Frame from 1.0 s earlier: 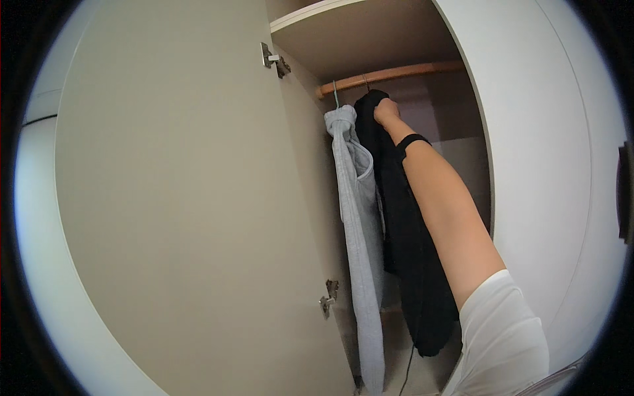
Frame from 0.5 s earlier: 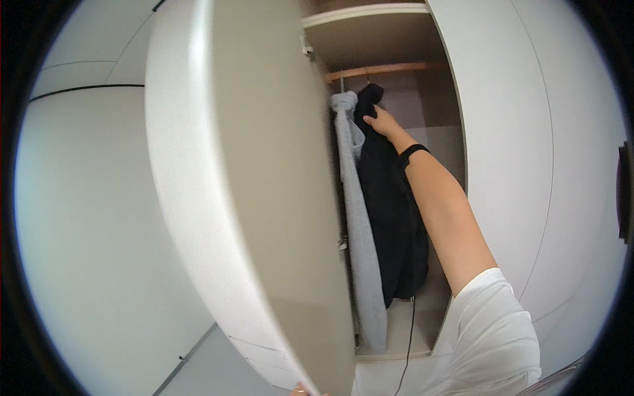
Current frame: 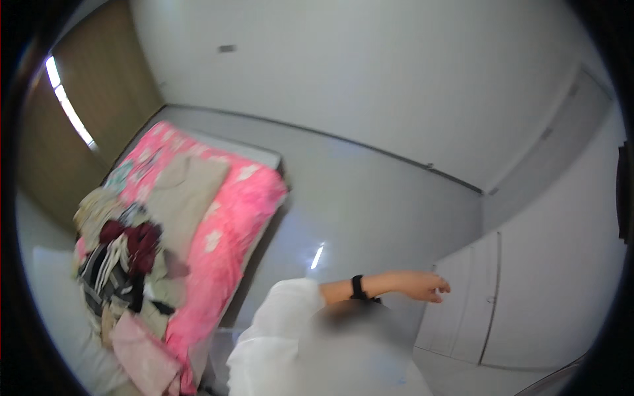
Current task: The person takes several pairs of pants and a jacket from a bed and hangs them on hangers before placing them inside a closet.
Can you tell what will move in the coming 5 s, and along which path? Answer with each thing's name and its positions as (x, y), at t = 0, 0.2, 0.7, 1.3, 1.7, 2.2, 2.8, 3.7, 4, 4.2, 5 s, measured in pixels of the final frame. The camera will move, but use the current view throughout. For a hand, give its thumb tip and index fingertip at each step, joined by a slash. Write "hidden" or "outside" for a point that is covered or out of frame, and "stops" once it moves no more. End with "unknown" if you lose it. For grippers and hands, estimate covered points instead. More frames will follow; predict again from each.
mint green hanger: hidden hidden hidden (145, 168) (145, 168) (145, 168) (145, 168) (141, 175) (127, 203) (129, 203) (154, 173)
left hand: (437, 304)/(445, 294) (411, 278)/(417, 268) (284, 204)/(283, 200) (159, 232)/(158, 230) (141, 261)/(139, 263) (141, 244)/(142, 255) (174, 275)/(173, 279) (153, 224)/(159, 227) (149, 211)/(153, 210) (150, 207)/(152, 207) (139, 267)/(139, 272)

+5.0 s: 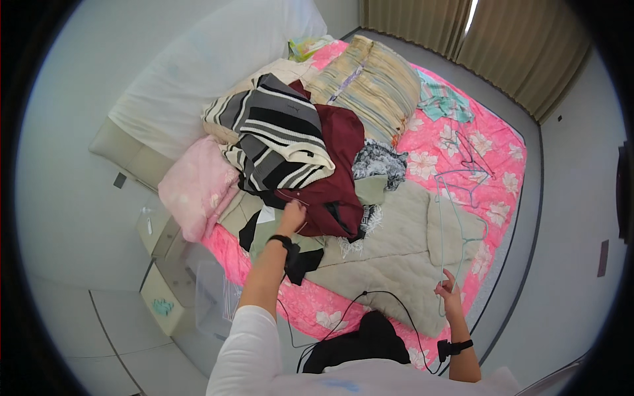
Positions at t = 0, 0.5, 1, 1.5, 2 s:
mint green hanger: (454, 236) (449, 238) (448, 245) (391, 213) (354, 223)
black, grey and white striped sweater: (275, 134) (276, 131) (273, 135) (282, 119) (270, 187)
left hand: (305, 208)/(300, 207) (308, 166)/(298, 159) (279, 155)/(275, 151) (300, 133)/(302, 125) (219, 155)/(218, 145)
right hand: (437, 288)/(443, 271) (441, 287)/(445, 274) (444, 295)/(444, 287) (432, 275)/(425, 257) (408, 321)/(391, 295)

